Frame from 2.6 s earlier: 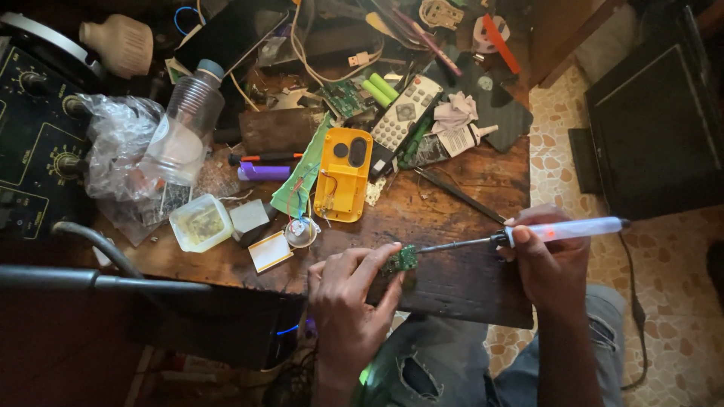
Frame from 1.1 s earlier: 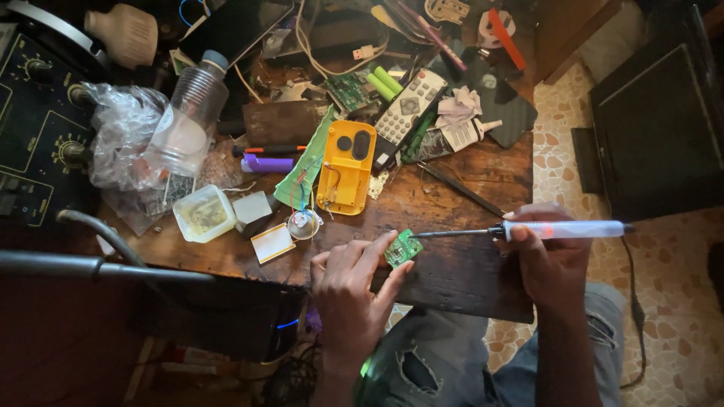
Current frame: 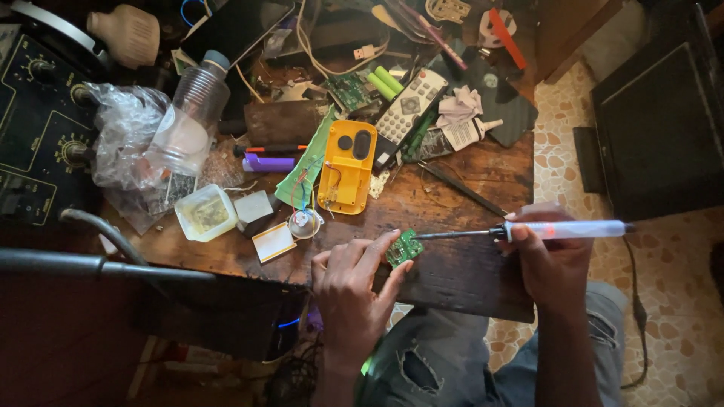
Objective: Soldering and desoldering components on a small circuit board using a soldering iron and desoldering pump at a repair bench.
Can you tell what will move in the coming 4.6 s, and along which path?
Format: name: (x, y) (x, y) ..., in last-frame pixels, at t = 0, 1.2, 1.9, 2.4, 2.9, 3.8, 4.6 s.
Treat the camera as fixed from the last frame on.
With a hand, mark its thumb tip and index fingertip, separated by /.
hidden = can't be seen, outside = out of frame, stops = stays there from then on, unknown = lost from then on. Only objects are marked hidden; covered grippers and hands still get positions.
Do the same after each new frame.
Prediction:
right hand: (514, 227)/(516, 222) (530, 225)/(530, 223) (522, 226)/(524, 222) (516, 225)/(518, 222) (518, 229)/(521, 224) (515, 226)/(518, 222) (520, 222)/(522, 220)

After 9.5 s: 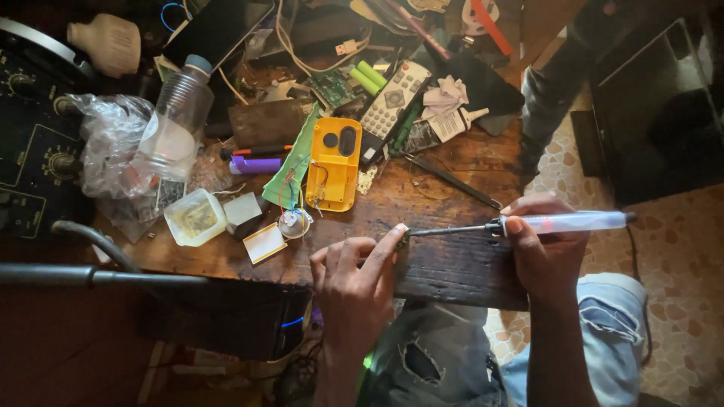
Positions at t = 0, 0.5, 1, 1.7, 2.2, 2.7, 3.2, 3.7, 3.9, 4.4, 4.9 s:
small green circuit board: (404, 239) (404, 238) (404, 237) (403, 237) (390, 238) (389, 241) (391, 240) stops
left hand: (391, 250)/(397, 227) (395, 248)/(398, 226) (391, 250)/(397, 226) (392, 252)/(399, 226) (393, 253)/(382, 222) (397, 257)/(382, 222) (393, 256)/(385, 222) stops

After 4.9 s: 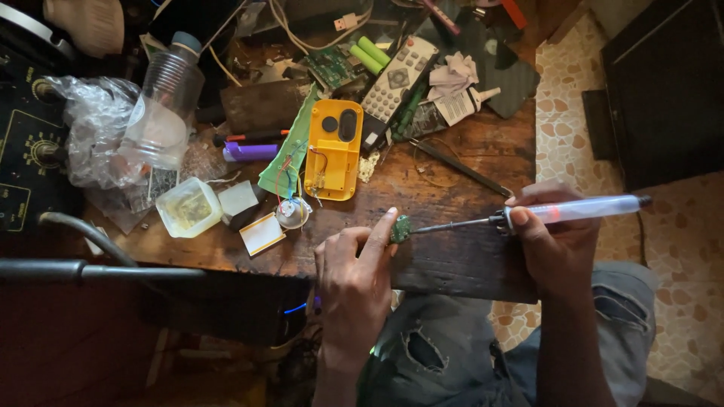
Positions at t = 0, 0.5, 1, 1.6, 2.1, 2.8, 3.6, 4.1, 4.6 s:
white-handled soldering iron: (524, 216) (524, 216) (524, 216) (527, 221) (528, 223) (527, 223) (624, 147) hidden hidden
right hand: (517, 208)/(515, 207) (517, 209)/(518, 205) (517, 210)/(517, 206) (514, 213)/(516, 209) (514, 216)/(517, 211) (514, 214)/(517, 210) (626, 122)/(627, 126) unknown

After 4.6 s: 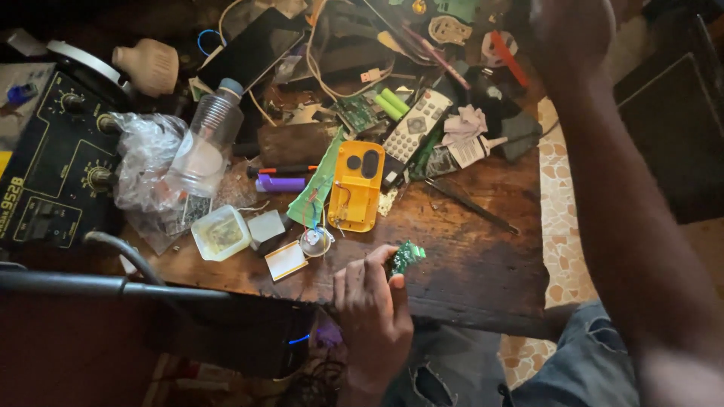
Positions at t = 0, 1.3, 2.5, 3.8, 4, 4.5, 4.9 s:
small green circuit board: (406, 258) (413, 276) (415, 282) (424, 271) stops
metal tweezers: (473, 207) (473, 207) (473, 207) (473, 207) (474, 207) (498, 251) (480, 271)
left hand: (398, 278)/(396, 253) (407, 296)/(404, 274) (412, 297)/(409, 272) (423, 289)/(420, 248) (426, 285)/(419, 248) (424, 281)/(417, 246) (424, 279)/(421, 248)

